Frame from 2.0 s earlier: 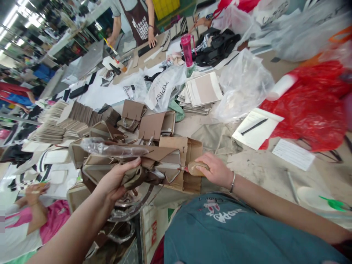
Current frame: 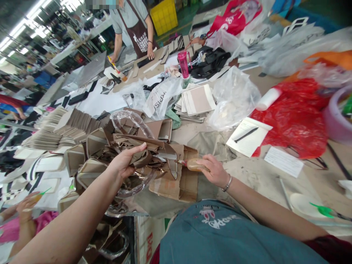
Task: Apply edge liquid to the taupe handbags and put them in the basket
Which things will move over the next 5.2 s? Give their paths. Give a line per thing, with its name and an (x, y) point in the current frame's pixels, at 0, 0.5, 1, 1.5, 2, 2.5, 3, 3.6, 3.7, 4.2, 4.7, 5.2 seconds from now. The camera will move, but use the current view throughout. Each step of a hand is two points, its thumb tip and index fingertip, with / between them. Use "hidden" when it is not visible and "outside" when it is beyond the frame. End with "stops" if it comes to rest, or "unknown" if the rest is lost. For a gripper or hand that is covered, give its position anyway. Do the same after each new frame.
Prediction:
taupe handbag with plastic-wrapped handles: (146, 154) (148, 150) stops
squeeze bottle of amber edge liquid: (196, 165) (196, 166) (197, 159) (195, 155) (195, 156) (196, 154) (197, 146) (198, 143) (198, 143) (197, 147) (204, 144) (197, 143)
left hand: (146, 147)/(147, 148) (147, 144)/(148, 145) (147, 143)/(148, 144) (149, 140)/(150, 142) (150, 140)/(152, 140) (150, 139)/(152, 139) (148, 139)/(150, 140) (146, 140)/(147, 140) stops
right hand: (201, 168)/(196, 163) (200, 168)/(195, 164) (202, 162)/(197, 158) (202, 161)/(195, 159) (201, 161)/(195, 159) (202, 158)/(196, 154) (203, 151)/(200, 145) (203, 144)/(202, 138) (204, 145)/(203, 138) (199, 147)/(198, 141) (209, 145)/(209, 138) (202, 144)/(201, 138)

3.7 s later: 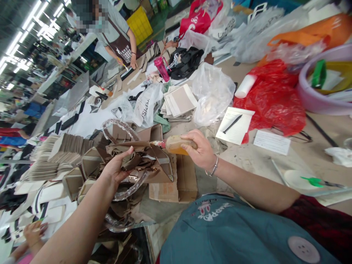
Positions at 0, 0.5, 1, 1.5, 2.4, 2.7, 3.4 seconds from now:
squeeze bottle of amber edge liquid: (178, 144) (179, 149) (184, 144) (177, 145) (185, 153) (182, 147) (185, 151)
right hand: (184, 145)/(182, 139) (182, 148)/(179, 143) (189, 144)/(187, 138) (182, 145)/(180, 139) (187, 151)/(184, 147) (186, 147)/(183, 142) (188, 152)/(185, 148)

